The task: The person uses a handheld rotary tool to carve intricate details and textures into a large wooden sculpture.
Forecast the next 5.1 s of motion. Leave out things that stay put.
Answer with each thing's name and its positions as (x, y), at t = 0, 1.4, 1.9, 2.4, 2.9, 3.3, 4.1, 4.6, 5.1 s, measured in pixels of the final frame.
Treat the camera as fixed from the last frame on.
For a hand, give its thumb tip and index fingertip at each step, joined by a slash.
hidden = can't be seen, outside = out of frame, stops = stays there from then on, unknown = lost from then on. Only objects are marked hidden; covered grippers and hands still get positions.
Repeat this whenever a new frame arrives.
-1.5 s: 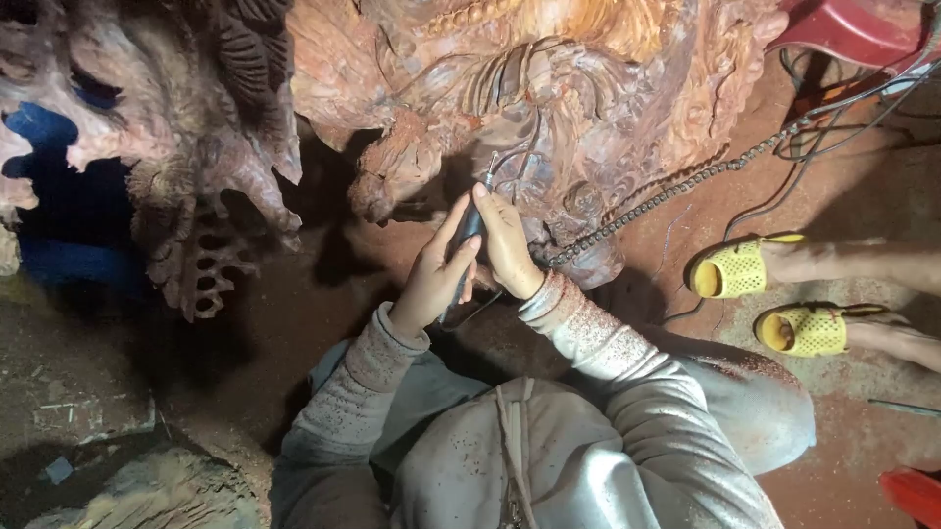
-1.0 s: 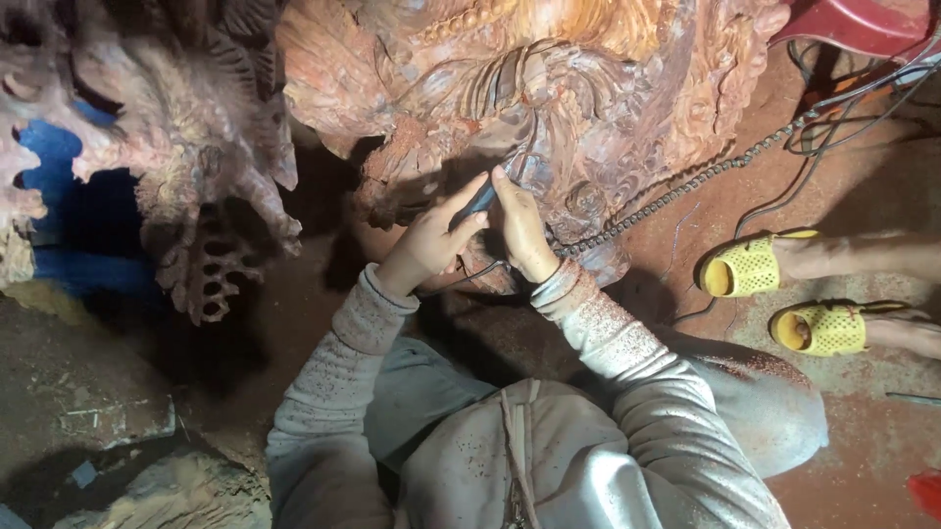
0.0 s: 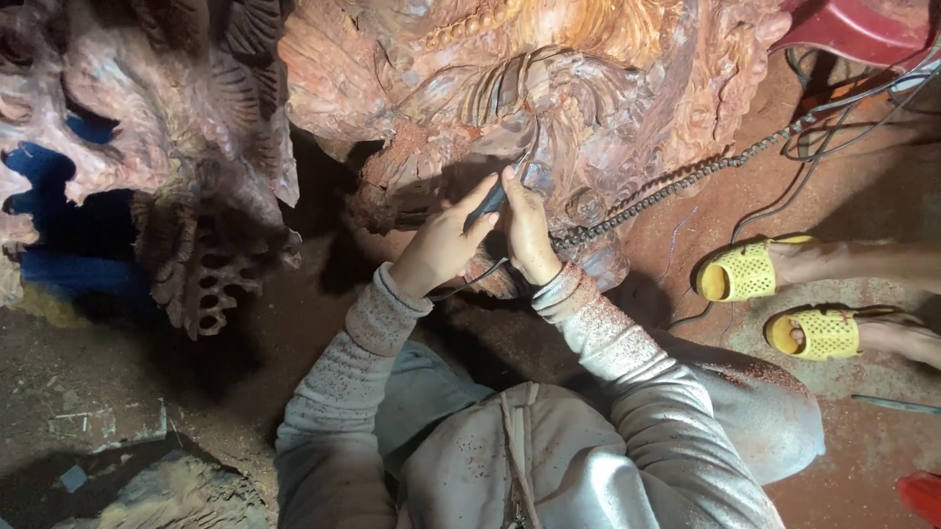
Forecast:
dark handheld rotary carving tool: (481, 212) (469, 225) (455, 210) (459, 205) (458, 211) (450, 222) (461, 216) (467, 220) (466, 222)
left hand: (491, 212)/(493, 177) (474, 228)/(475, 193) (461, 222)/(474, 181) (461, 219)/(474, 180) (459, 226)/(472, 184) (460, 235)/(466, 196) (474, 228)/(479, 189) (478, 230)/(481, 190) (482, 234)/(482, 193)
right hand: (510, 169)/(490, 199) (487, 178)/(473, 208) (492, 176)/(475, 193) (496, 175)/(473, 186) (497, 178)/(473, 188) (481, 184)/(465, 200) (491, 176)/(477, 201) stops

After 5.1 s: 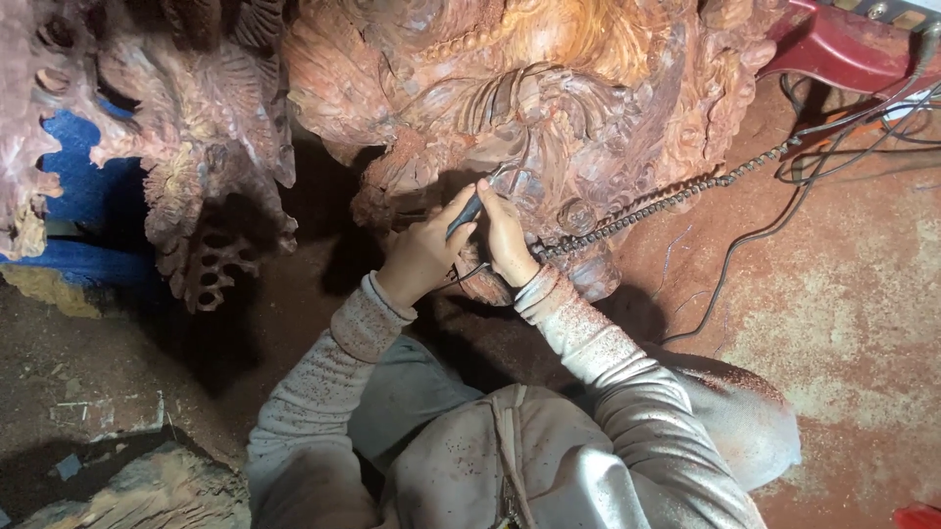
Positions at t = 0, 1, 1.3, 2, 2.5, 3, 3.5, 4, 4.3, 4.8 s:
dark handheld rotary carving tool: (460, 219) (470, 212) (472, 212) (473, 211) (466, 216) (462, 216) (461, 222) (457, 226) (449, 239) (452, 243)
left hand: (474, 230)/(476, 191) (482, 221)/(488, 185) (485, 222)/(489, 185) (485, 222)/(491, 185) (478, 229)/(483, 191) (474, 228)/(479, 190) (472, 233)/(475, 194) (465, 232)/(466, 196) (459, 242)/(451, 208) (460, 249)/(452, 215)
right hand: (486, 181)/(471, 205) (496, 174)/(481, 203) (498, 173)/(484, 203) (498, 174)/(484, 201) (484, 176)/(476, 207) (478, 174)/(470, 208) (476, 179)/(467, 214) (470, 186)/(460, 216) (458, 200)/(451, 231) (460, 205)/(457, 237)

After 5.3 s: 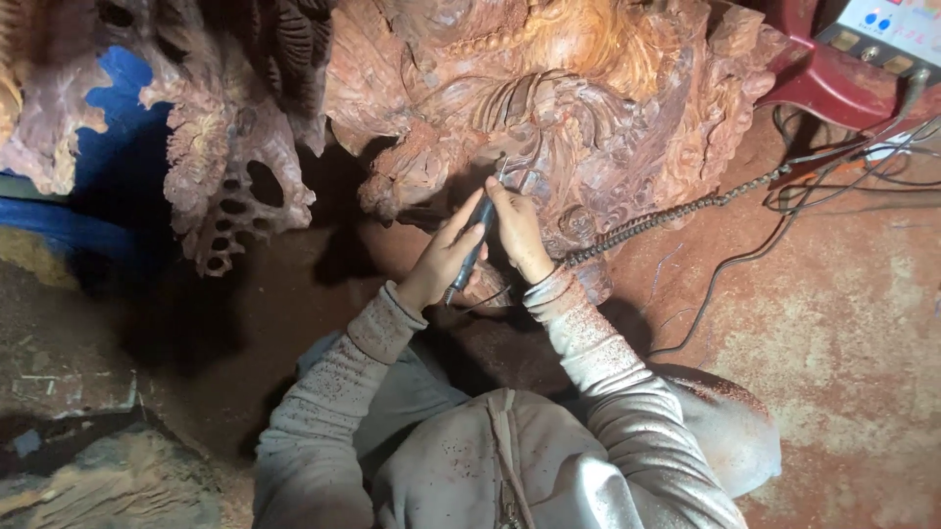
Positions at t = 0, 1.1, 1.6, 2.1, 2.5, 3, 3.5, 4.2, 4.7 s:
dark handheld rotary carving tool: (475, 235) (491, 257) (503, 242) (510, 230) (524, 233) stops
left hand: (480, 226)/(481, 189) (493, 261)/(486, 229) (505, 254)/(495, 219) (509, 233)/(507, 204) (521, 231)/(516, 202) stops
right hand: (490, 181)/(480, 216) (494, 219)/(488, 250) (503, 212)/(497, 242) (513, 189)/(510, 221) (527, 185)/(525, 209) stops

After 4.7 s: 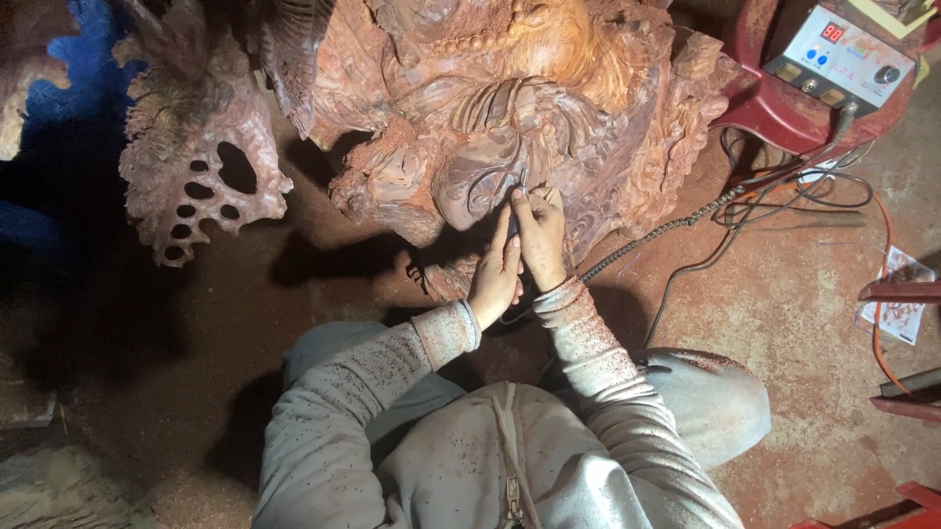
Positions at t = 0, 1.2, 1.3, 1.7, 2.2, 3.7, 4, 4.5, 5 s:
dark handheld rotary carving tool: (515, 238) (519, 236) (518, 236) (517, 234) (518, 235) (524, 255) (524, 257) (528, 258) (521, 271)
left hand: (512, 239)/(507, 209) (517, 238)/(512, 208) (517, 237)/(511, 208) (516, 235)/(511, 206) (516, 238)/(510, 209) (527, 264)/(517, 230) (533, 268)/(516, 227) (535, 271)/(519, 231) (526, 285)/(511, 247)
right hand: (515, 194)/(515, 220) (519, 191)/(518, 217) (519, 192)/(518, 219) (516, 190)/(517, 216) (516, 188)/(514, 216) (523, 209)/(526, 230) (519, 211)/(525, 232) (519, 210)/(525, 231) (515, 226)/(518, 246)

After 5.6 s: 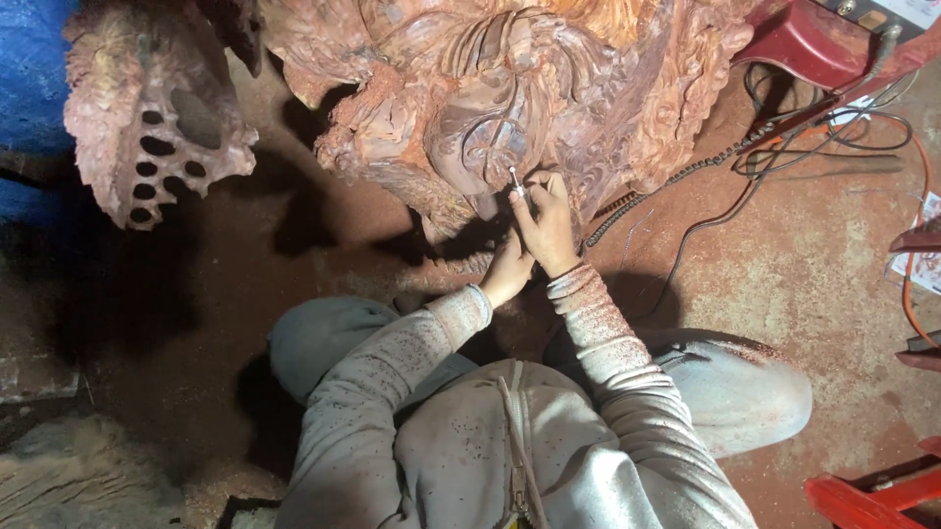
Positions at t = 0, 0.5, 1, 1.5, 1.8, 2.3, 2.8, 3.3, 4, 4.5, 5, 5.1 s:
left hand: (539, 246)/(528, 222) (537, 246)/(531, 233) (537, 245)/(532, 235) (538, 245)/(531, 238) (539, 245)/(532, 236) (538, 250)/(532, 242) (541, 248)/(534, 237) (544, 251)/(538, 239) (538, 240)/(533, 233) (548, 250)/(535, 238) (537, 264)/(528, 251) (532, 261)/(523, 250)
right hand: (511, 191)/(522, 204) (507, 194)/(519, 207) (507, 192)/(518, 205) (505, 191)/(516, 201) (512, 193)/(520, 207) (508, 198)/(520, 210) (511, 196)/(523, 209) (511, 197)/(522, 209) (501, 191)/(515, 201) (514, 200)/(525, 212) (515, 211)/(523, 230) (514, 208)/(520, 229)

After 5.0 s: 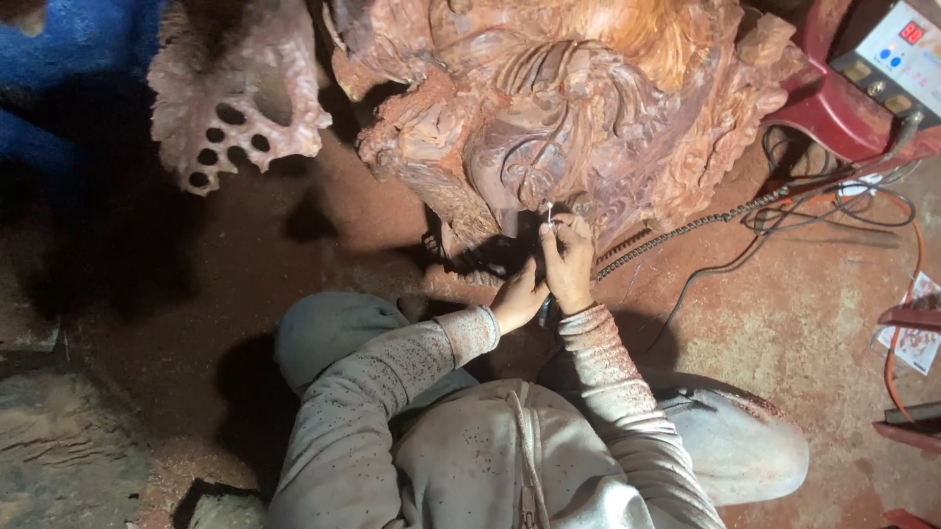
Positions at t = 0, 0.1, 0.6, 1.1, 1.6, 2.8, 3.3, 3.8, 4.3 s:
dark handheld rotary carving tool: (545, 264) (544, 263) (528, 281) (498, 310) (497, 317) (496, 315) (493, 292) (466, 285) (467, 297)
left hand: (549, 281)/(541, 267) (545, 278)/(537, 265) (530, 291)/(527, 281) (501, 311)/(497, 310) (500, 313)/(499, 318) (500, 308)/(498, 312) (490, 291)/(485, 286) (460, 282)/(458, 280) (461, 291)/(462, 290)
right hand: (543, 226)/(546, 245) (543, 223)/(544, 244) (525, 243)/(528, 265) (497, 280)/(501, 299) (499, 288)/(507, 309) (500, 281)/(505, 301) (485, 256)/(495, 275) (451, 255)/(468, 273) (456, 263)/(470, 281)

